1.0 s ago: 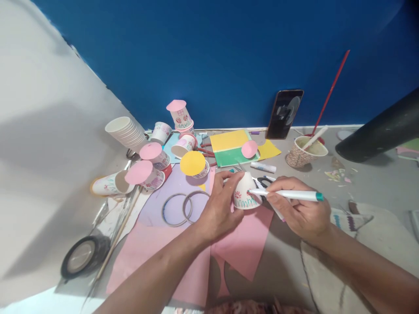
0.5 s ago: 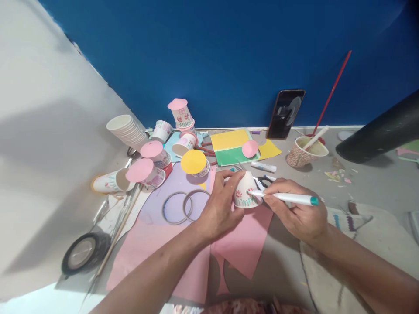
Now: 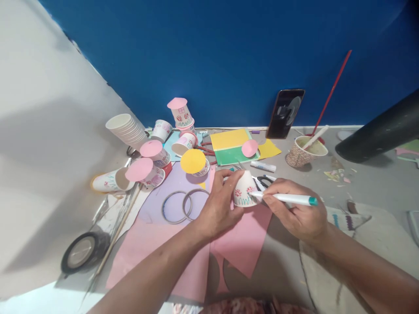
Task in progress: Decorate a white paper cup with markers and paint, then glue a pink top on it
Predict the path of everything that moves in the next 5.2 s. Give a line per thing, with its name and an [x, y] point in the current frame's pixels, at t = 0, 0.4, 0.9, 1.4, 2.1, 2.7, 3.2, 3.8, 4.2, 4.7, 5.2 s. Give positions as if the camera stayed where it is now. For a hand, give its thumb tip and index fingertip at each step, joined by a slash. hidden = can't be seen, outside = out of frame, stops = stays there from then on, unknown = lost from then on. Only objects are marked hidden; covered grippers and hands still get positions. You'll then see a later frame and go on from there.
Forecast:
white marker with teal end: [284, 198] [283, 198] [286, 194] [287, 191] [283, 193] [292, 188] [290, 188] [299, 182] [278, 176] [271, 174] [303, 186]
left hand: [241, 204]/[246, 173] [240, 204]/[246, 173] [236, 204]/[245, 172] [236, 204]/[246, 173] [237, 204]/[247, 173] [235, 204]/[247, 173] [233, 205]/[247, 173] [244, 198]/[240, 168] [251, 205]/[239, 167] [252, 208]/[239, 168] [238, 202]/[239, 172]
right hand: [266, 193]/[265, 199] [267, 193]/[265, 199] [270, 189]/[268, 197] [270, 188]/[269, 193] [270, 189]/[268, 197] [276, 184]/[274, 191] [273, 185]/[272, 192] [279, 181]/[276, 179] [256, 202]/[258, 168] [259, 207]/[257, 169] [281, 184]/[273, 183]

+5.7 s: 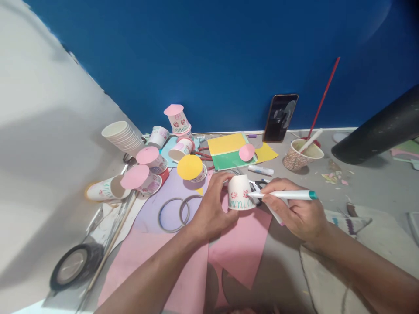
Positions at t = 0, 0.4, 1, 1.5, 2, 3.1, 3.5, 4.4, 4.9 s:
left hand: [234, 207]/[237, 179] [235, 207]/[237, 179] [240, 208]/[238, 180] [239, 208]/[240, 181] [240, 208]/[240, 181] [239, 206]/[237, 179] [242, 207]/[237, 180] stops
right hand: [263, 195]/[261, 197] [263, 194]/[261, 198] [264, 196]/[261, 199] [263, 196]/[260, 198] [264, 194]/[261, 196] [267, 190]/[264, 195] [269, 188]/[265, 193] [268, 189]/[265, 194] [264, 198]/[261, 201]

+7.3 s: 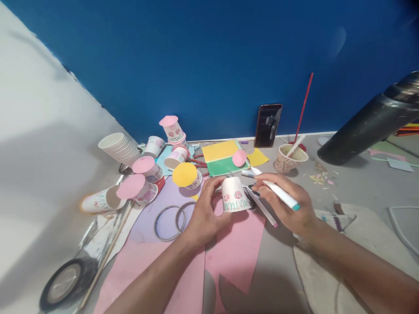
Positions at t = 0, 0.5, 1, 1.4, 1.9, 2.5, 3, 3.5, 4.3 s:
white marker with teal end: [276, 188] [260, 188] [283, 188] [271, 197] [271, 198] [271, 196] [273, 194] [270, 196] [271, 197]
left hand: [235, 211]/[229, 181] [241, 221]/[229, 177] [234, 207]/[226, 179] [234, 208]/[229, 180] [235, 208]/[229, 181] [238, 209]/[230, 182] stops
right hand: [259, 190]/[255, 180] [247, 217]/[243, 180] [268, 187]/[258, 185] [253, 196]/[251, 197] stops

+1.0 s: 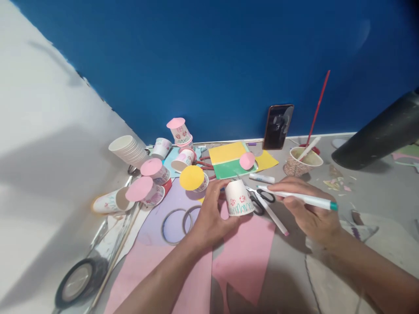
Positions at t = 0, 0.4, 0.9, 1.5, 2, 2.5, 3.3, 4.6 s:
white marker with teal end: [297, 197] [282, 205] [282, 206] [283, 204] [285, 202] [281, 204] [282, 205] [283, 207]
right hand: [280, 195]/[269, 192] [263, 203]/[261, 204] [264, 203]/[261, 204] [263, 201]/[261, 203] [266, 201]/[263, 202] [263, 202]/[261, 204] [263, 201]/[263, 205] [264, 203]/[263, 208]

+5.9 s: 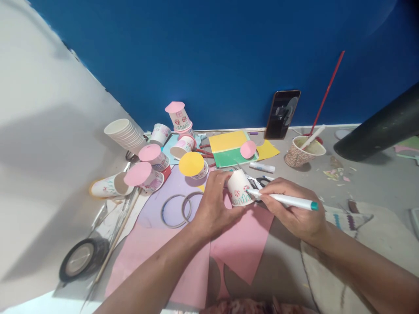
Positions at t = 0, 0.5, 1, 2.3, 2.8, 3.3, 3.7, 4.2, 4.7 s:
white marker with teal end: [283, 198] [283, 198] [280, 196] [282, 195] [284, 195] [285, 195] [297, 186] [263, 186] [276, 173]
right hand: [263, 194]/[261, 198] [263, 194]/[259, 197] [262, 192]/[259, 196] [264, 190]/[261, 196] [264, 191]/[261, 196] [265, 191]/[263, 197] [272, 184]/[267, 179] [252, 212]/[247, 176] [262, 202]/[263, 160]

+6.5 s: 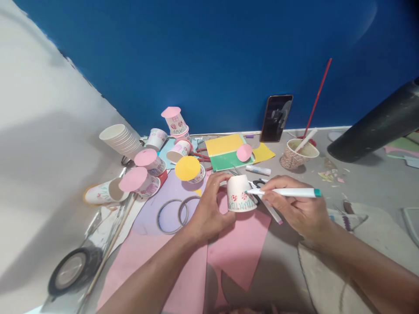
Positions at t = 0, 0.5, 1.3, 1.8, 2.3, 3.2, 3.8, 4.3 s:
right hand: [263, 193]/[261, 195] [262, 195]/[259, 198] [259, 199]/[257, 204] [263, 195]/[261, 200] [263, 196]/[261, 203] [265, 194]/[263, 200] [265, 194]/[264, 201] [268, 192]/[266, 198]

